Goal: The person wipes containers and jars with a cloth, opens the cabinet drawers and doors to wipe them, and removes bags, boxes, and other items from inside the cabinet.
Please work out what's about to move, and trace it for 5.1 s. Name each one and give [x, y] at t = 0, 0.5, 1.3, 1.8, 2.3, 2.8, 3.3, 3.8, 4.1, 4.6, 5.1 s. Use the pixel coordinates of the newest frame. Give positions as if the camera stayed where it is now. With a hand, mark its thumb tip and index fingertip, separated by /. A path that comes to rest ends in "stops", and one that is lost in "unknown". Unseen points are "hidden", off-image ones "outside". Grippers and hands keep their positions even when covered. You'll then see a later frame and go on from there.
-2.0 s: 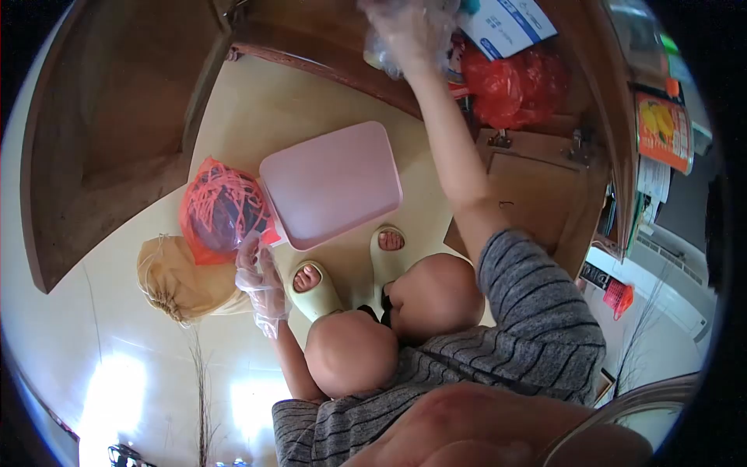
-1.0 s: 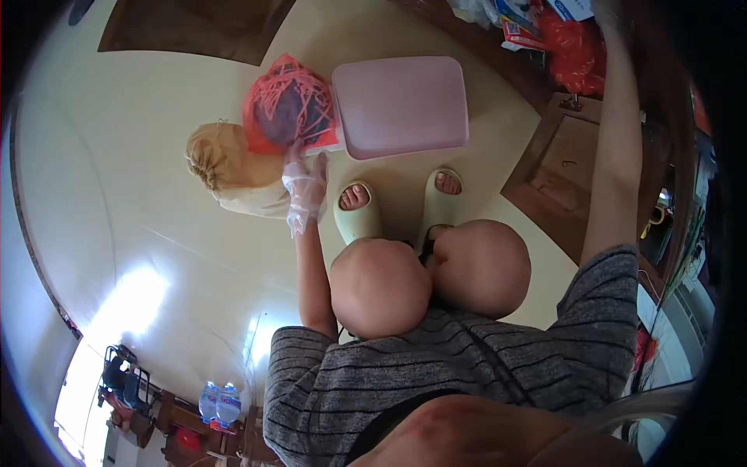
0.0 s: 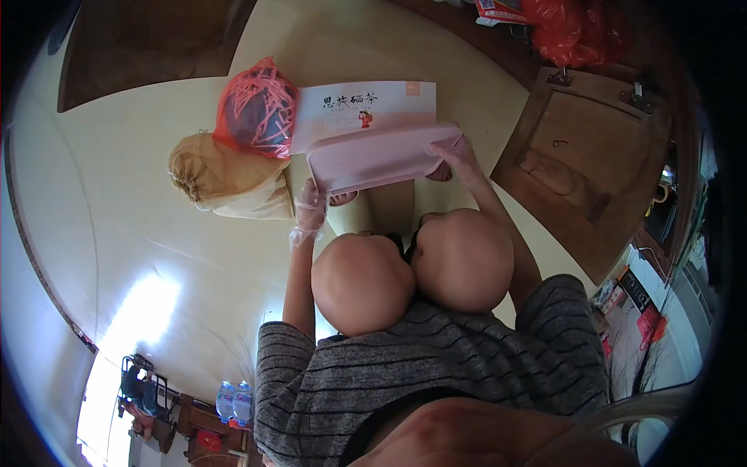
pink plastic tray: [384, 158] [375, 107] stops
left hand: [326, 188]/[322, 180] [321, 152]/[308, 132] [327, 150]/[309, 126] [331, 150]/[309, 125] [325, 147]/[308, 125] [331, 149]/[311, 124] [331, 150]/[310, 125] [324, 147]/[309, 126] [327, 146]/[311, 126] [331, 138]/[311, 121] [333, 144]/[312, 123]
right hand: [432, 143]/[435, 126] [422, 98]/[438, 86] unknown

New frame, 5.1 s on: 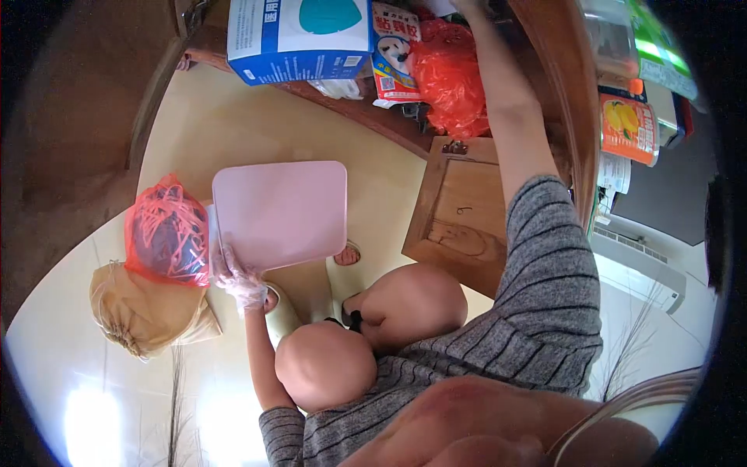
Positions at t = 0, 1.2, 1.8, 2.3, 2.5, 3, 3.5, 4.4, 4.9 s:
small white printed box: [439, 6] [445, 15] [421, 15] hidden hidden hidden hidden hidden hidden

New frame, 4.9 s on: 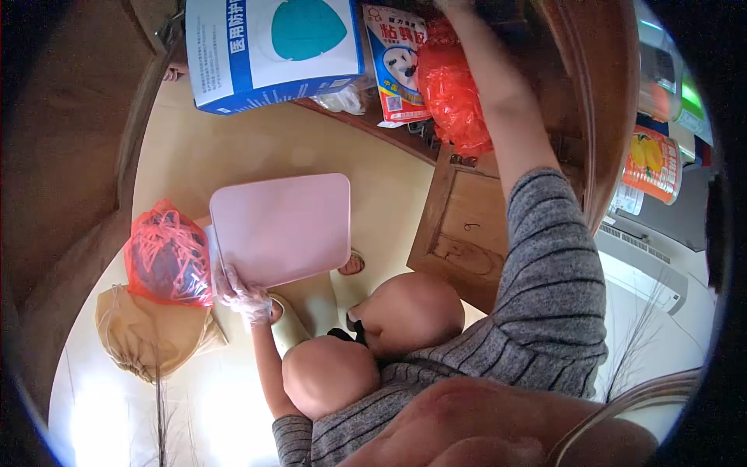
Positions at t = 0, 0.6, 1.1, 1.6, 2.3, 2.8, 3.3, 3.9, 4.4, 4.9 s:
black power adapter with cable: hidden hidden hidden hidden hidden hidden hidden [475, 44] [417, 127] [403, 267]
left hand: [248, 278]/[228, 263] [248, 278]/[227, 263] [252, 278]/[228, 264] [254, 277]/[228, 263] [246, 277]/[228, 261] [252, 280]/[228, 261] [250, 278]/[227, 263] [251, 280]/[231, 267] [287, 289]/[249, 263] [382, 286]/[386, 250]
right hand: outside outside outside [414, 4]/[420, 5] outside outside outside [508, 12]/[510, 24] [482, 125]/[465, 119] [443, 213]/[421, 191]

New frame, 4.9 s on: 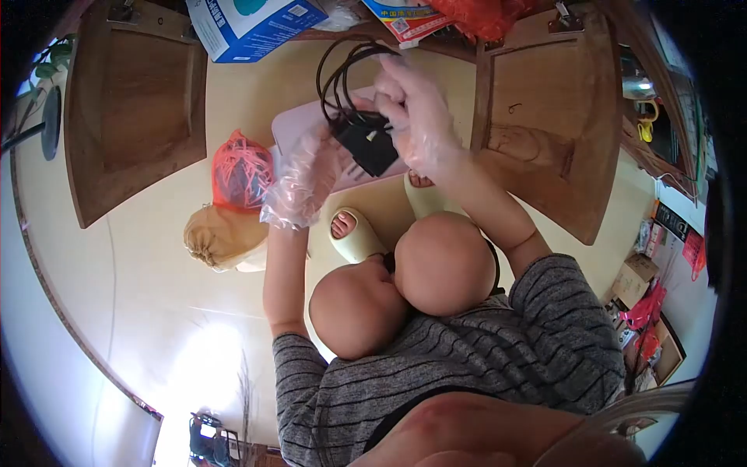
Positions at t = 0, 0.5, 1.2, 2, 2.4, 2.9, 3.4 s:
pink plastic tray: [327, 140] [327, 140] [327, 140] [345, 139] [343, 139] [346, 139] [340, 146]
black power adapter with cable: [362, 119] [365, 141] [393, 162] hidden hidden hidden hidden
crumpled red plastic bag: [484, 14] [484, 14] [484, 14] [484, 14] [484, 14] [484, 14] outside
left hand: [313, 125]/[352, 110] [353, 124]/[366, 110] [377, 151]/[377, 135] [406, 167]/[398, 147] [399, 170]/[394, 156] [388, 155]/[378, 140] [373, 131]/[372, 118]
right hand: [384, 60]/[369, 52] [379, 126]/[377, 105] [392, 174]/[385, 182] [497, 194]/[491, 192] [509, 198]/[504, 197] [417, 137]/[418, 115] [425, 24]/[444, 2]

